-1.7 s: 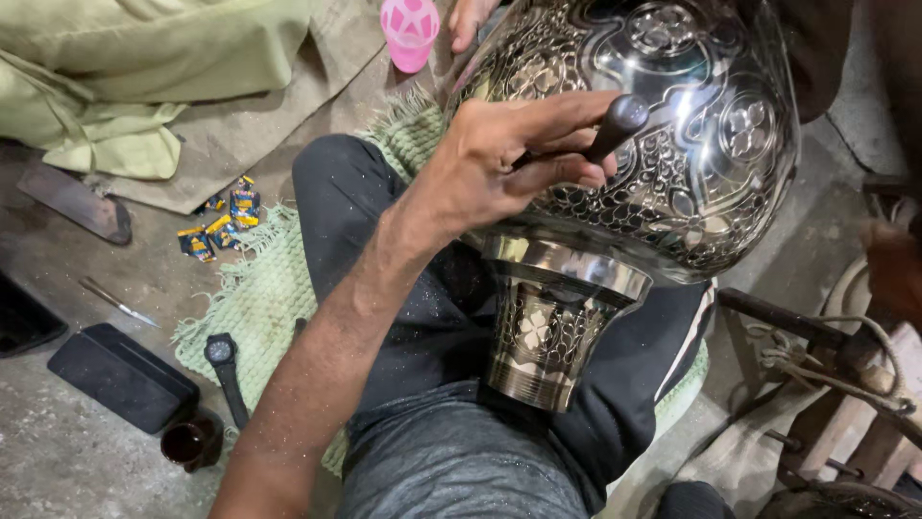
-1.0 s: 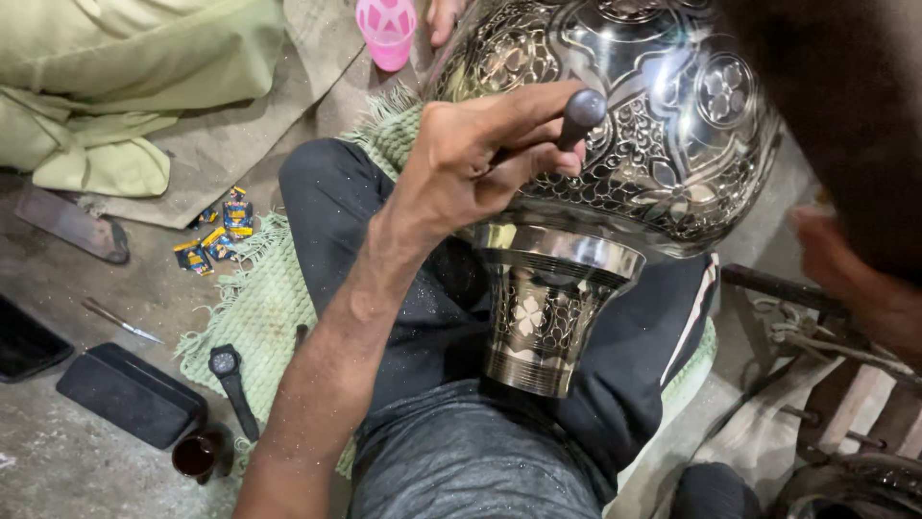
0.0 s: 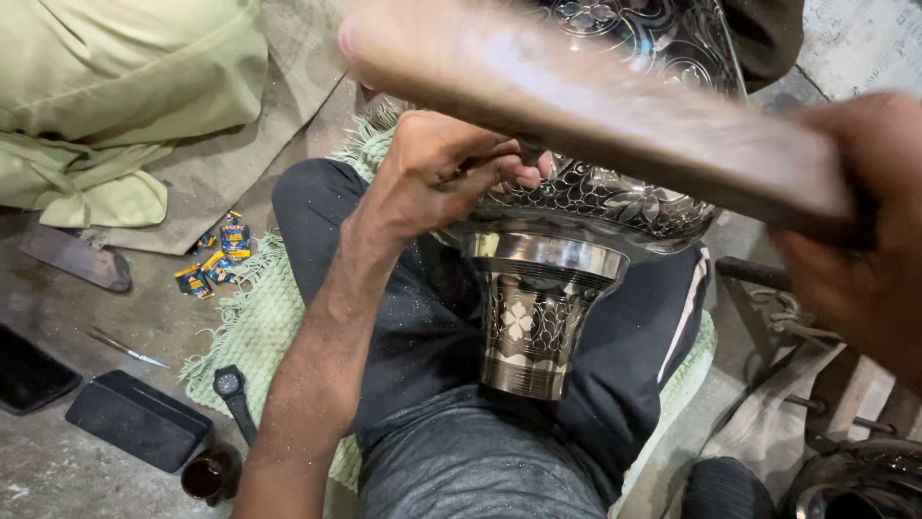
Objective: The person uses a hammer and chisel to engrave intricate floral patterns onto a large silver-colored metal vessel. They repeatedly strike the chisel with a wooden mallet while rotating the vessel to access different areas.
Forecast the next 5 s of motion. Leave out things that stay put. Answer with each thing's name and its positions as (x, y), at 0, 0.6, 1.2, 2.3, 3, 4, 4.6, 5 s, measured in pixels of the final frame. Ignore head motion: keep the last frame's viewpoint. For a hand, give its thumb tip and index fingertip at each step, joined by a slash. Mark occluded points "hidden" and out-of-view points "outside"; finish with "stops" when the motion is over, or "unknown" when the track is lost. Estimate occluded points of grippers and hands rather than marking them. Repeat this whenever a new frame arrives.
dark metal chisel: (530, 151) (509, 127) (532, 114) hidden hidden hidden (526, 151) hidden
wooden mallet stick: (605, 115) (651, 90) (674, 93) (578, 153) (638, 150) (577, 123) (642, 118) (578, 170)
left hand: (521, 165)/(536, 140) (520, 154)/(527, 129) (530, 138)/(539, 94) (496, 161)/(501, 161) (499, 153)/(529, 143) (509, 156)/(525, 148) (541, 150)/(548, 126) (497, 159)/(495, 139)
right hand: (782, 206)/(795, 153) (805, 171)/(809, 152) (802, 169)/(821, 139) (761, 174)/(763, 129) (803, 203)/(800, 165) (787, 210)/(805, 176) (755, 229)/(782, 203) (752, 247)/(810, 210)

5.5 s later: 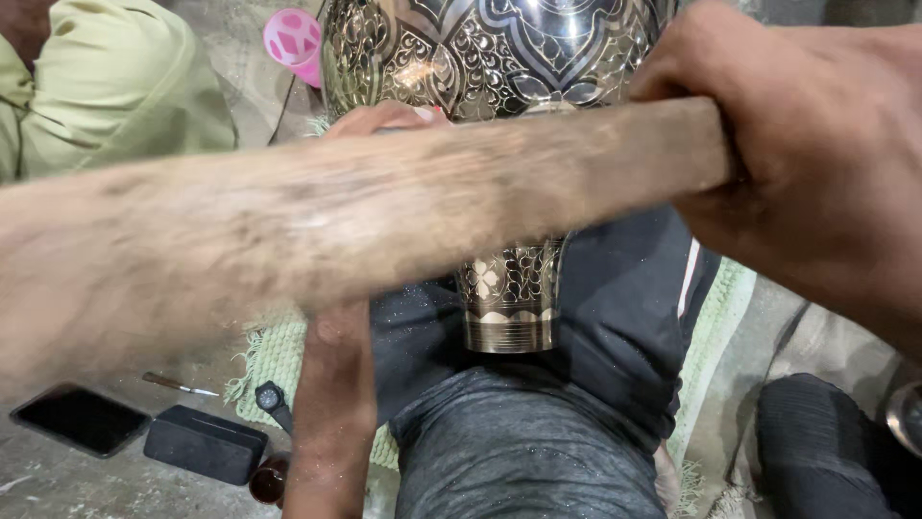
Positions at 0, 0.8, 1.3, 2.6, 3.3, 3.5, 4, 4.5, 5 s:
dark metal chisel: hidden hidden hidden hidden (238, 239) (227, 232) (472, 54) (581, 129) (592, 125)
wooden mallet stick: (389, 216) (516, 128) (399, 154) (425, 126) (786, 153) (809, 288) (747, 221) (732, 228) (823, 180)
left hand: (403, 152)/(398, 129) (419, 147)/(427, 138) (423, 147)/(414, 124) (416, 171)/(402, 155) (265, 237)/(239, 224) (254, 236)/(232, 223) (468, 110)/(472, 11) (518, 140)/(592, 105) (539, 138)/(602, 97)
right hand: (658, 148)/(663, 107) (677, 93)/(655, 46) (666, 138)/(679, 91) (666, 94)/(667, 44) (708, 236)/(737, 239) (667, 292)/(690, 288) (679, 318)/(685, 290) (702, 336)/(745, 311) (747, 301)/(791, 275)

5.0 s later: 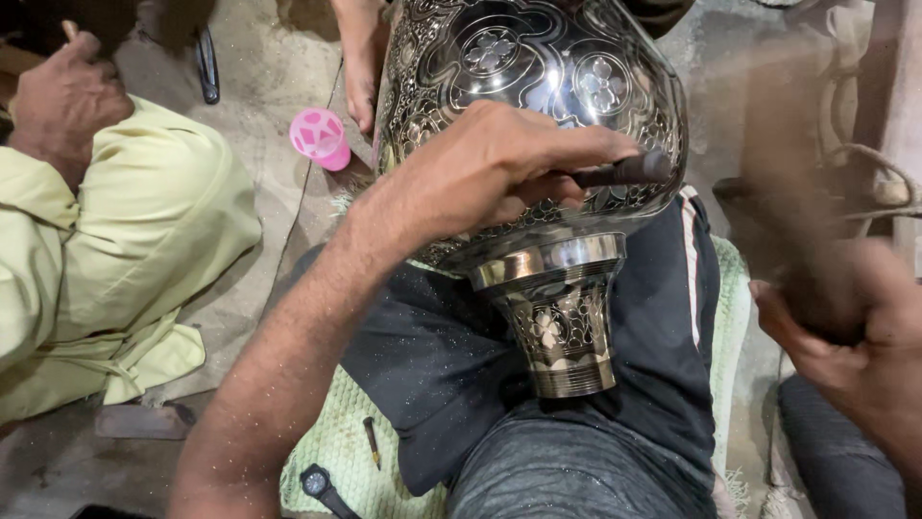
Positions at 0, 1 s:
wooden mallet stick: (795, 195) (835, 191)
right hand: (757, 298)/(787, 272) (742, 285)/(772, 245)

